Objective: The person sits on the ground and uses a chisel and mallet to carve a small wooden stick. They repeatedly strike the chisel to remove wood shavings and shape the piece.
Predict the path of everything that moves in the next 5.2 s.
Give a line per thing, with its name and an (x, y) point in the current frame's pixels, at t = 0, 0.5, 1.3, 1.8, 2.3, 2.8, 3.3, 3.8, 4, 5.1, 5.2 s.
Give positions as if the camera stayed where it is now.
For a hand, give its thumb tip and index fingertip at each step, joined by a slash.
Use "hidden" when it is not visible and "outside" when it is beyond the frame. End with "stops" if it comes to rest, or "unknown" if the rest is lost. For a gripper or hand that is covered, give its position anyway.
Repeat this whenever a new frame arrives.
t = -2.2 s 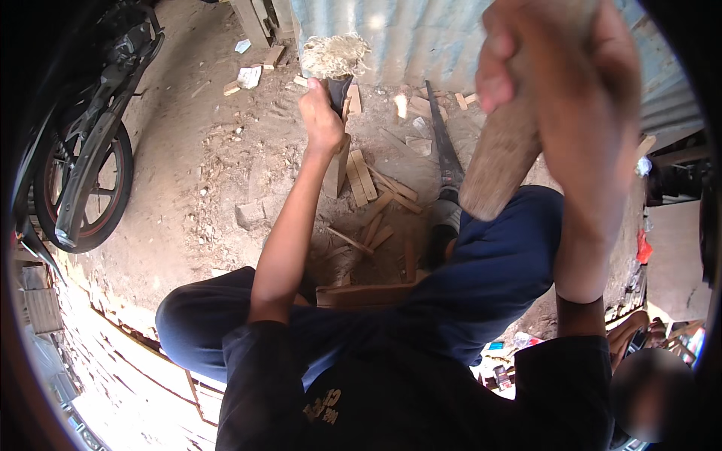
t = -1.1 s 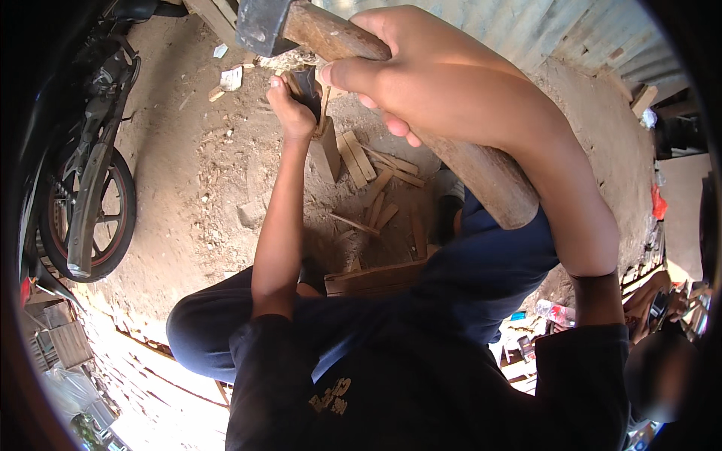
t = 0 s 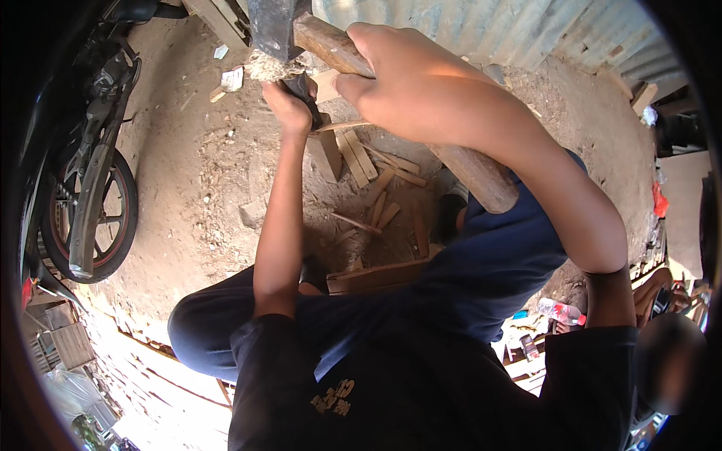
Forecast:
wooden-handled hammer: (372, 77) (394, 77) (416, 156) (440, 222) (408, 204) stops
chisel with frayed handle: (296, 86) (304, 88) (271, 87) (261, 97) (273, 106) (274, 108) (284, 107) (324, 105) (324, 103) (264, 106) (264, 93)
wooden block with narrow carved end: (323, 144) (323, 144) (316, 137) (305, 130) (316, 130) (315, 124) (322, 125) (340, 138) (342, 137) (337, 146) (336, 144)
thin wood strip: (342, 125) (342, 125) (342, 125) (342, 125) (342, 125) (332, 128) (358, 157) hidden hidden hidden hidden
left hand: (267, 72)/(296, 66) (300, 71)/(308, 87) (282, 72)/(292, 83) (246, 71)/(284, 69) (257, 75)/(306, 76) (266, 81)/(305, 80) (284, 79)/(316, 77) (353, 84)/(351, 98) (350, 80)/(346, 105) (184, 14)/(238, 13) (180, 9)/(229, 9)
right hand: (337, 79)/(361, 68) (363, 92)/(381, 96) (392, 155)/(410, 156) (427, 226)/(438, 227) (390, 187)/(409, 164) (323, 131)/(328, 121) (355, 136)/(359, 135) (350, 132)/(341, 112) (347, 141)/(344, 115) (350, 146)/(335, 131) (350, 145)/(334, 130)

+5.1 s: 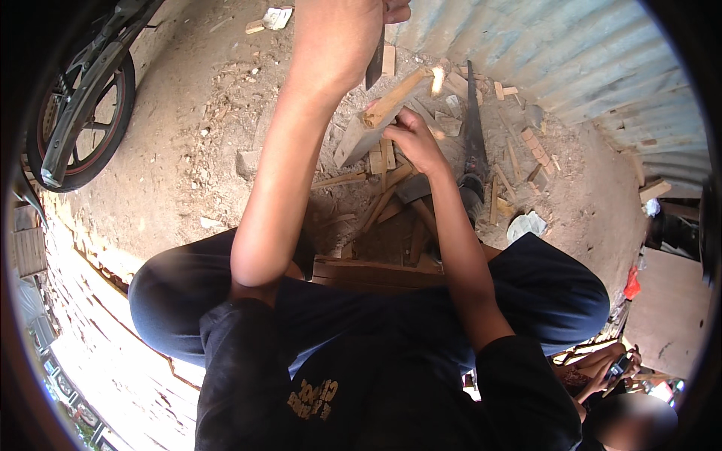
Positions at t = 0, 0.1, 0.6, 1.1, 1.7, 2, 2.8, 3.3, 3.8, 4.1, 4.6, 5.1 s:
wooden-handled hammer: (422, 210) (422, 210) (422, 210) (422, 210) (422, 210) (422, 210) (422, 210) (422, 210) (422, 210) (422, 210) (426, 211) (451, 195)
chisel with frayed handle: (376, 51) (392, 36) (405, 46) (388, 57) (372, 29) (377, 48) (387, 6) (389, 6) (386, 8) (397, 8) (399, 17) outside
wooden block with narrow carved end: (370, 124) (370, 122) (366, 119) (360, 118) (361, 116) (356, 115) (346, 115) stops
right hand: (385, 130)/(374, 109) (385, 130)/(374, 107) (371, 130)/(369, 101) (342, 130)/(376, 92) (362, 133)/(359, 95) (364, 134)/(342, 98) (353, 135)/(333, 99) (355, 134)/(335, 98) (354, 134)/(333, 97) (354, 134)/(338, 97) (407, 219)/(420, 206) (420, 181)/(422, 187)

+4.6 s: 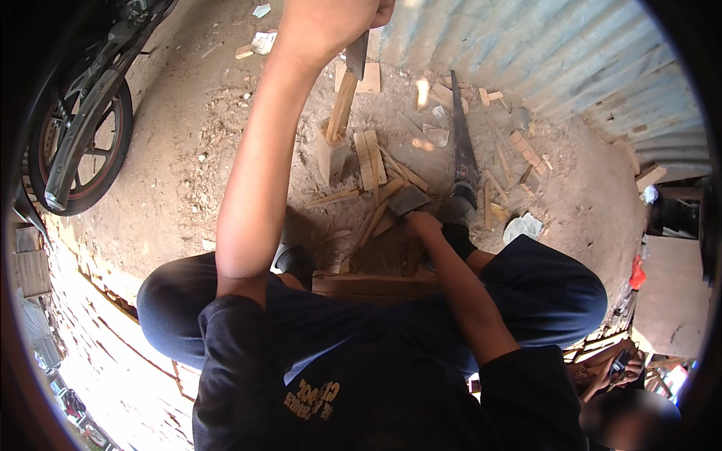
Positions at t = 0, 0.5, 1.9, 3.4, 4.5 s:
wooden-handled hammer: (420, 222) (440, 205) hidden (666, 81) (584, 118)
chisel with frayed handle: (358, 45) (351, 1) outside (374, 9) (375, 33)
left hand: outside outside outside (418, 1)/(392, 24) (416, 18)/(397, 39)
right hand: (402, 232)/(415, 218) (410, 194)/(413, 199) unknown

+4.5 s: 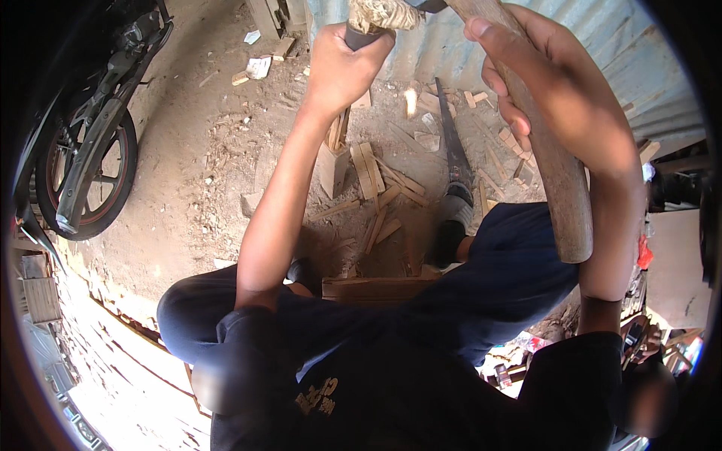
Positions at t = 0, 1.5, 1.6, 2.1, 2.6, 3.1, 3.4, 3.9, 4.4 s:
wooden-handled hammer: (530, 96) (570, 112) (558, 108) (547, 149) (524, 144) (512, 148) (515, 143) (511, 138) (517, 144)
chisel with frayed handle: (355, 54) (348, 69) (350, 61) (348, 72) (336, 72) (338, 73) (345, 78) (340, 81) (355, 82)
left hand: (388, 37)/(374, 58) (377, 76)/(363, 74) (375, 70)/(367, 87) (377, 76)/(361, 99) (370, 76)/(357, 96) (365, 75)/(360, 98) (371, 78)/(369, 99) (369, 81)/(366, 101) (382, 81)/(373, 100)
right hand: (466, 21)/(475, 60) (514, 58)/(506, 85) (518, 28)/(512, 62) (513, 66)/(494, 83) (520, 93)/(485, 106) (490, 96)/(464, 111) (497, 78)/(467, 106) (494, 90)/(497, 113) (473, 101)/(473, 121)

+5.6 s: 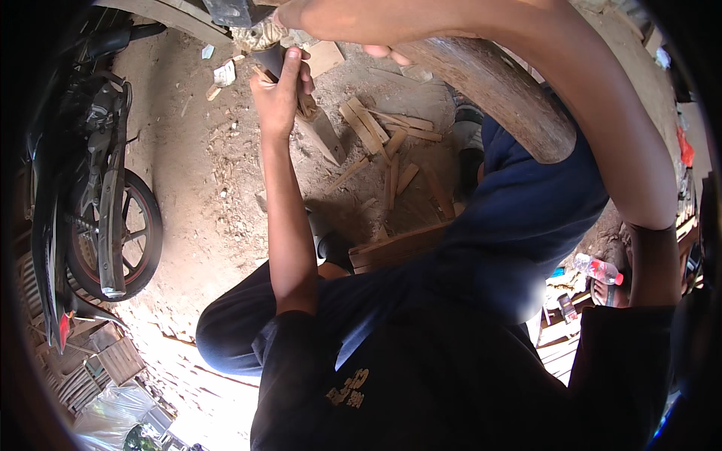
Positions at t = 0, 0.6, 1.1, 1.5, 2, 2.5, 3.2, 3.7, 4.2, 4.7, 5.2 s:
wooden-handled hammer: (406, 45) (448, 52) (501, 44) outside (308, 78) (342, 54) (442, 129) (421, 170) stops
chisel with frayed handle: (274, 65) (274, 66) (285, 61) (277, 63) (274, 76) (287, 66) (243, 62) (247, 70) (238, 76) (239, 83) (231, 94)
wooden block with narrow carved end: (314, 118) (314, 118) (314, 118) (314, 118) (314, 118) (314, 118) (284, 125) (287, 124) (287, 124) (287, 124) (280, 119)
thin wood strip: (263, 76) (263, 76) (263, 76) (263, 76) (263, 76) (263, 76) (263, 76) (263, 76) (294, 98) (327, 97) (402, 72)
left hand: (292, 47)/(307, 58) (294, 49)/(307, 52) (243, 60)/(309, 41) (301, 52)/(308, 45) (289, 59)/(302, 51) (237, 61)/(308, 50) (246, 29)/(256, 52) (251, 43)/(253, 59) (235, 50)/(241, 70) (231, 61)/(235, 73) (215, 76)/(227, 84)
right hand: (306, 23)/(333, 38) (342, 28)/(372, 46) (368, 13)/(398, 35) outside/(360, 2) (304, 52)/(330, 52) (311, 17)/(340, 47) (427, 118)/(431, 120) (335, 112)/(345, 78) (271, 102)/(283, 93) (332, 85)/(323, 92) (410, 71)/(408, 75)

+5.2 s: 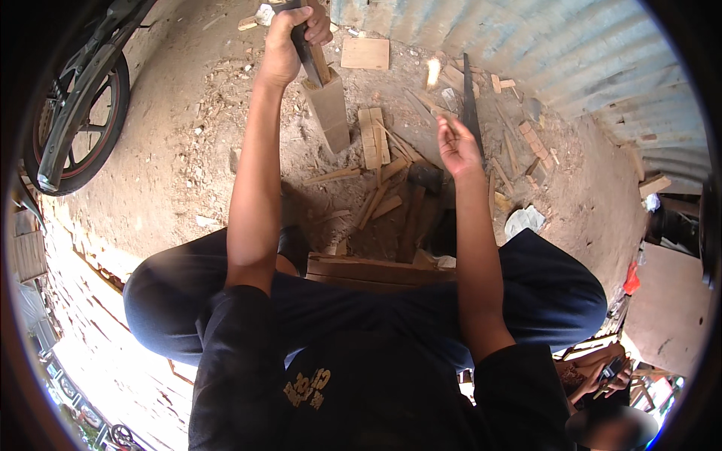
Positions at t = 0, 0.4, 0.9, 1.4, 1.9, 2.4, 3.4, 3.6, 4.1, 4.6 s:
chisel with frayed handle: (300, 36) (357, 46) (515, 95) (534, 106) (571, 119) outside outside outside outside outside
wooden block with narrow carved end: (325, 92) (350, 108) (365, 105) (366, 106) (376, 114) (372, 118) (376, 117) stops
left hand: (301, 8)/(302, 24) (385, 39)/(383, 42) (376, 24)/(393, 59) (376, 22)/(399, 61) (394, 37)/(403, 69) (401, 17)/(409, 72) (385, 4)/(433, 79) (380, 3)/(431, 77) stops
right hand: (450, 117)/(444, 118) (381, 78)/(409, 49) (537, 62)/(510, 63) (566, 76)/(547, 55) (616, 64)/(589, 55) unknown

